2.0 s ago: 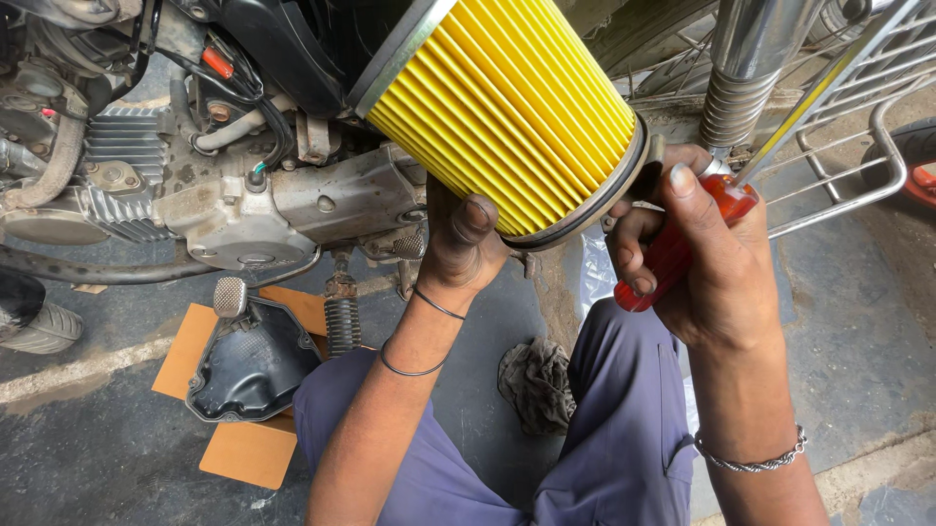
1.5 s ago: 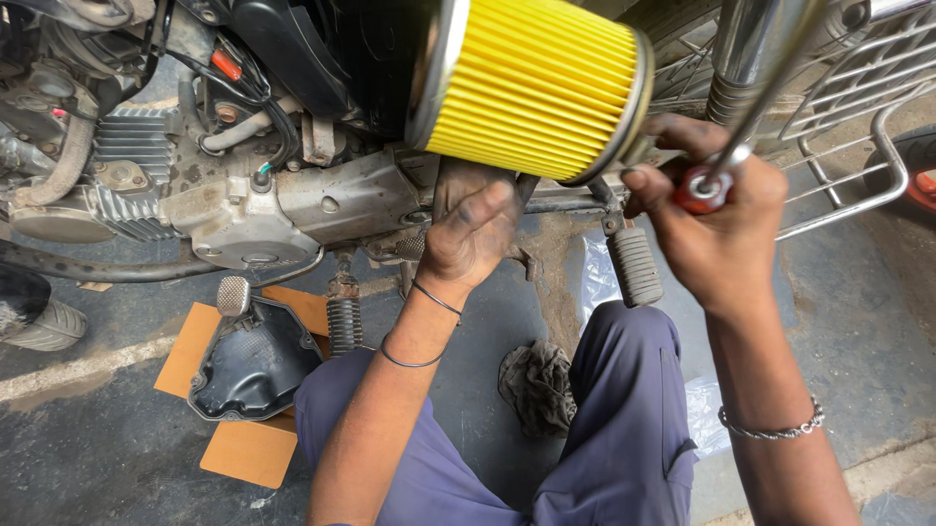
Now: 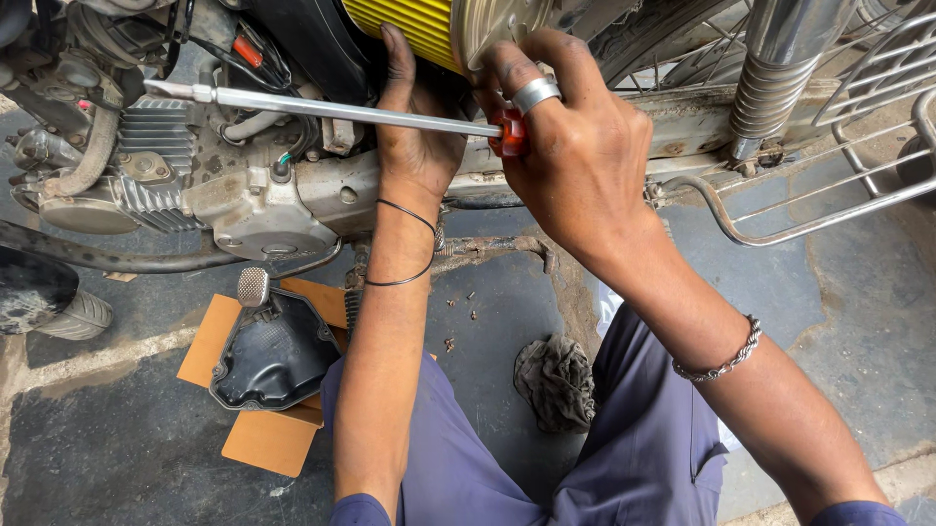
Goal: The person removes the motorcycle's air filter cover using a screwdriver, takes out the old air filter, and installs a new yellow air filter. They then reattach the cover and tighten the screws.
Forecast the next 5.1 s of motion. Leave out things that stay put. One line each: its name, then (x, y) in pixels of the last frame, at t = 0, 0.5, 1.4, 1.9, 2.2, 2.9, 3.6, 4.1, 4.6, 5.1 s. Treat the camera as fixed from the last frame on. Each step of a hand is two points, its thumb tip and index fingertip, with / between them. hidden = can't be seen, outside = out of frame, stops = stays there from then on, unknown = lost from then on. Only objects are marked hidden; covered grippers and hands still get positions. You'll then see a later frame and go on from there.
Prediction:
yellow pleated air filter: (439, 20) (421, 27) (406, 23) (400, 17) (399, 19) outside (389, 15) (398, 18) (401, 15) (368, 30)
red-handled screwdriver: (417, 121) (399, 82) (560, 77) (625, 134) (618, 123) (610, 80) (649, 31) (708, 32) (700, 22) (665, 41)
left hand: (384, 43)/(446, 8) (379, 49)/(417, 17) (477, 49)/(461, 13) (507, 22)/(493, 40) (509, 26)/(496, 35) (492, 30)/(479, 44) (508, 19)/(497, 27) (517, 31)/(502, 38) (522, 20)/(508, 35) (513, 6)/(495, 30)
right hand: (519, 120)/(503, 61) (483, 96)/(511, 49) (552, 103)/(603, 107) (639, 223)/(641, 181) (619, 197)/(636, 150) (611, 157)/(652, 132) (759, 100)/(760, 94) (706, 76)/(708, 42) (702, 59)/(708, 44) (756, 107)/(752, 92)

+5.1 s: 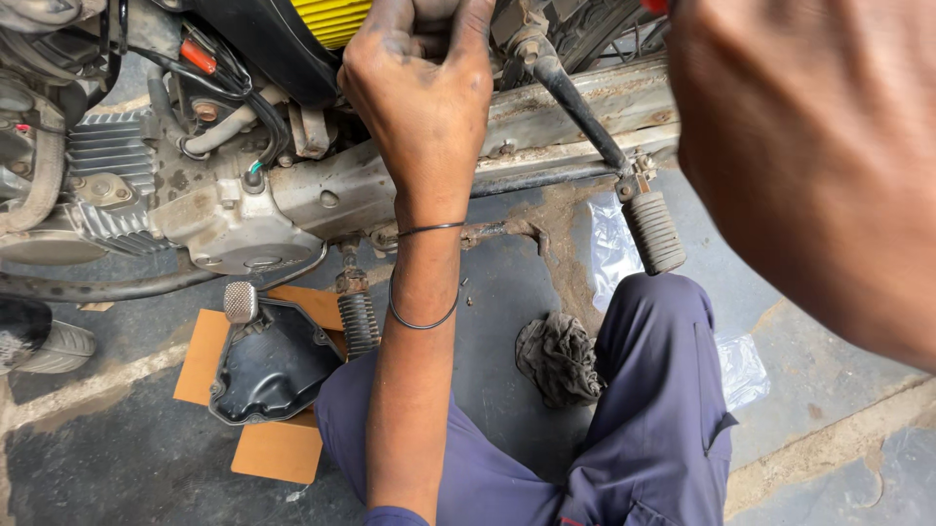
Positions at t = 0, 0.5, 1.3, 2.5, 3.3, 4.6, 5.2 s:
yellow pleated air filter: (331, 19) (374, 14) (373, 5) (370, 11) (373, 9) (367, 7) (357, 19)
red-handled screwdriver: (654, 6) (664, 7) outside outside outside (706, 0) (705, 3)
left hand: outside/(468, 7) (486, 2)/(491, 80) (476, 20)/(530, 18) (467, 7)/(530, 10) outside/(525, 7) outside/(520, 35) outside/(470, 45)
right hand: (754, 71)/(749, 55) (695, 59)/(750, 15) (711, 39)/outside (739, 47)/(756, 8) (733, 65)/(745, 19) (725, 87)/(726, 54) (722, 105)/(727, 70)

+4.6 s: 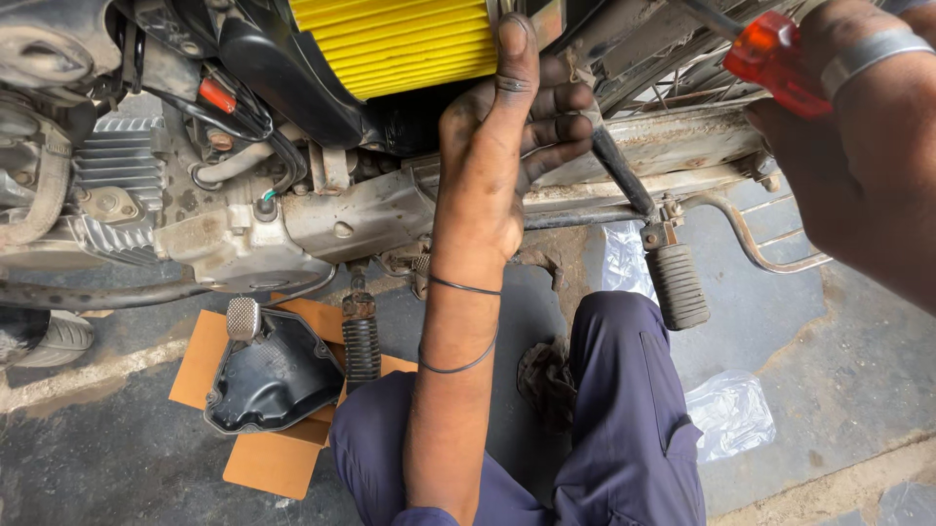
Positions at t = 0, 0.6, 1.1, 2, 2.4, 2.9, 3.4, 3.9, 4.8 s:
yellow pleated air filter: (398, 41) (386, 50) (393, 44) (401, 45) (408, 39) (413, 48) stops
red-handled screwdriver: (749, 39) (746, 39) (705, 59) (750, 27) (755, 29) (717, 50) (751, 39) (774, 33) (708, 62)
left hand: (513, 37)/(556, 75) (494, 36)/(502, 79) (520, 50)/(501, 40) (545, 32)/(536, 27) (565, 32)/(541, 17) (550, 33)/(537, 31) (556, 24)/(533, 32) (568, 31)/(547, 31) (547, 18)/(536, 35)
right hand: (760, 131)/(764, 96) (754, 146)/(762, 111) (728, 137)/(788, 82) (760, 94)/(767, 46) (762, 95)/(776, 52) (742, 130)/(800, 99) (758, 88)/(764, 46) (784, 97)/(787, 59) (781, 124)/(807, 139)

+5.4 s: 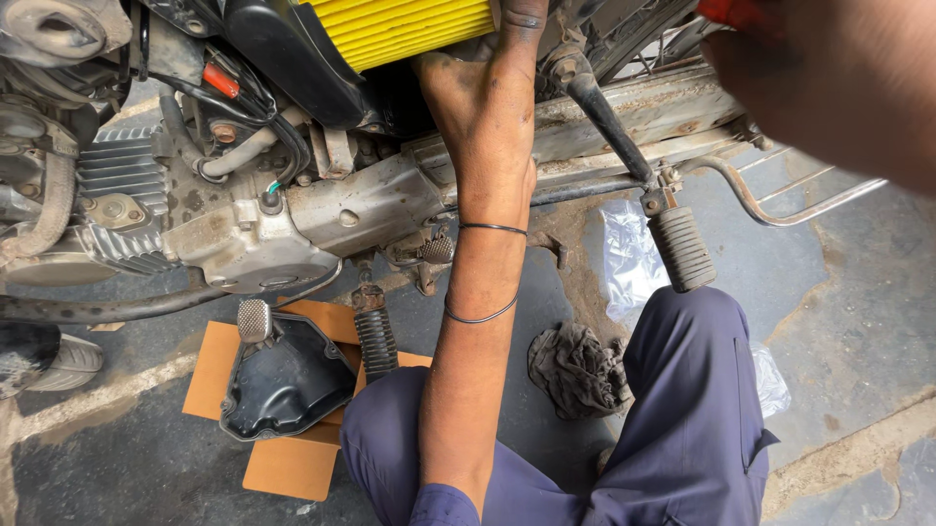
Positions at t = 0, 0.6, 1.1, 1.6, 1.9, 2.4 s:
red-handled screwdriver: (724, 10) (737, 0) outside (782, 107) (622, 380) (626, 376)
left hand: outside/(529, 35) (540, 16)/(529, 16) outside/(534, 4) (530, 11)/outside outside unknown
right hand: (715, 48)/(721, 9) (706, 82)/(708, 24) (707, 88)/(715, 26) (745, 241)/(759, 188) (668, 424)/(665, 393) (668, 403)/(683, 386)

